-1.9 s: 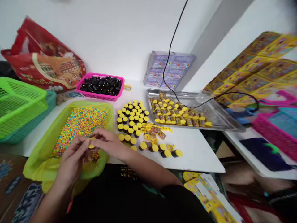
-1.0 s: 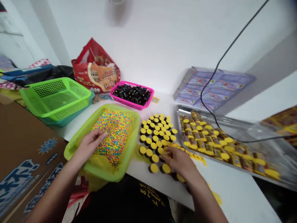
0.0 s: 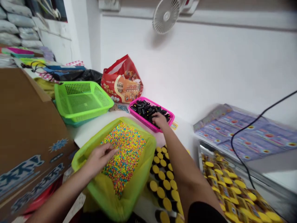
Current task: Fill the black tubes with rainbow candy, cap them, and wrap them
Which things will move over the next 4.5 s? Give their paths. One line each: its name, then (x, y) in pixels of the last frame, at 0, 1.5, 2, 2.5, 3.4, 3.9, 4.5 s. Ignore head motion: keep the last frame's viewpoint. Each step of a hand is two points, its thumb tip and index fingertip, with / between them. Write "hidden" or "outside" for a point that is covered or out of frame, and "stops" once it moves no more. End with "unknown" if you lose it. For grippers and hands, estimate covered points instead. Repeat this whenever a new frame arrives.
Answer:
black tube: hidden hidden (130, 136) (130, 138) (129, 147) (134, 156) (132, 165)
left hand: (118, 150)/(110, 157) (114, 147)/(109, 155) (108, 149)/(108, 152) (109, 148)/(107, 153) (117, 157)/(117, 155) (119, 161)/(122, 154) (126, 172)/(130, 161)

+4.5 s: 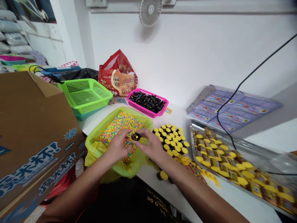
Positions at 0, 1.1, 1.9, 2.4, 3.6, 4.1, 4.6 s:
black tube: (136, 137) (142, 145) (141, 148) (143, 148) (134, 150) (137, 148) (134, 147)
yellow flip cap: hidden hidden (217, 201) (222, 198) (138, 149) (139, 146) (136, 144)
left hand: (132, 143)/(134, 135) (149, 152)/(140, 142) (148, 155)/(141, 145) (149, 156)/(143, 146) (145, 158)/(138, 150) (140, 144)/(139, 146) (143, 152)/(137, 147)
right hand: (134, 140)/(137, 135) (218, 184)/(217, 184) (220, 201)/(225, 203) (214, 196)/(222, 199) (139, 147)/(140, 147) (139, 143)/(142, 144) (139, 142)/(139, 144)

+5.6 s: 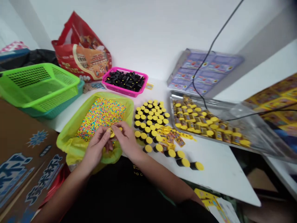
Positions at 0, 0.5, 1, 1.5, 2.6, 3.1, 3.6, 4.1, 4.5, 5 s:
black tube: (110, 136) (113, 136) (114, 134) (112, 136) (114, 141) (139, 153) (140, 148) stops
yellow flip cap: (111, 133) (115, 133) (114, 131) (112, 133) (114, 138) (139, 150) (142, 146) stops
left hand: (110, 132)/(110, 134) (114, 131)/(111, 131) (111, 126)/(111, 133) (109, 125)/(108, 134) (116, 129)/(112, 138) (113, 125)/(111, 134) (110, 124)/(106, 132) (107, 124)/(105, 129) (105, 121)/(103, 128) (80, 113)/(84, 118)
right hand: (110, 126)/(113, 130) (112, 127)/(115, 127) (114, 125)/(115, 129) (110, 126)/(112, 129) (113, 136)/(116, 135) (139, 152)/(136, 148) (147, 128)/(148, 129) (129, 85)/(129, 83) (129, 88)/(131, 85) (108, 113)/(108, 105)

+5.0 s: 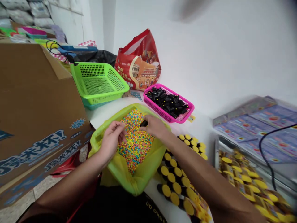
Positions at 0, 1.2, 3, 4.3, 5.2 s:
black tube: (144, 124) (137, 147) (129, 146) (139, 159) (125, 147)
yellow flip cap: hidden hidden (222, 211) (147, 161) (151, 157)
left hand: (125, 123)/(123, 128) (142, 153)/(136, 146) (132, 151)/(131, 149) (144, 164)/(142, 159) (125, 150)/(126, 150)
right hand: (141, 127)/(143, 119) (239, 197)/(244, 207) (216, 219)/(218, 204) (156, 159)/(155, 156) (158, 154)/(158, 155)

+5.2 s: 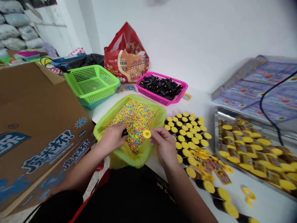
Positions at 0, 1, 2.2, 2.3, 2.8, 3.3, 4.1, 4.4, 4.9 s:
black tube: (124, 132) (134, 137) (132, 136) (132, 136) (130, 134) (133, 134) stops
yellow flip cap: (147, 134) (138, 136) (135, 132) (135, 132) (134, 131) (135, 130) (135, 129) (135, 131) (137, 133)
left hand: (125, 135)/(126, 134) (143, 142)/(138, 139) (142, 139)/(134, 137) (141, 139)/(134, 136) (138, 137)/(132, 134) (134, 128)/(134, 132) (135, 128)/(133, 134) (136, 127)/(133, 134) (138, 130)/(133, 137)
right hand: (152, 129)/(152, 131) (139, 132)/(143, 134) (137, 129)/(140, 132) (138, 129)/(140, 131) (136, 128)/(135, 132) (137, 127)/(138, 129) (136, 130)/(138, 128) (136, 131)/(138, 129) (138, 130)/(140, 130)

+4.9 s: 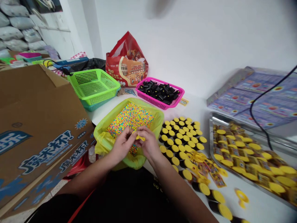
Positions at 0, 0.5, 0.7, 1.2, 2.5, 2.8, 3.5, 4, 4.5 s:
black tube: (134, 138) (133, 135) (134, 136) (141, 140) (163, 141) hidden hidden hidden hidden
yellow flip cap: (137, 135) (134, 130) (136, 132) (142, 136) (164, 139) hidden hidden hidden hidden
black tube: hidden hidden hidden hidden hidden hidden (165, 93) (140, 119) (137, 122)
left hand: (138, 132)/(133, 139) (132, 127)/(132, 134) (134, 129)/(132, 135) (142, 136)/(137, 139) (147, 134)/(143, 140) (140, 129)/(135, 135) (135, 122)/(131, 130) (129, 120)/(127, 127) (136, 128)/(132, 123)
right hand: (138, 132)/(139, 133) (139, 135)/(137, 130) (139, 132)/(138, 131) (143, 133)/(145, 134) (162, 143)/(165, 140) (168, 122)/(169, 123) (162, 96)/(162, 94) (137, 119)/(140, 117) (131, 118)/(136, 123)

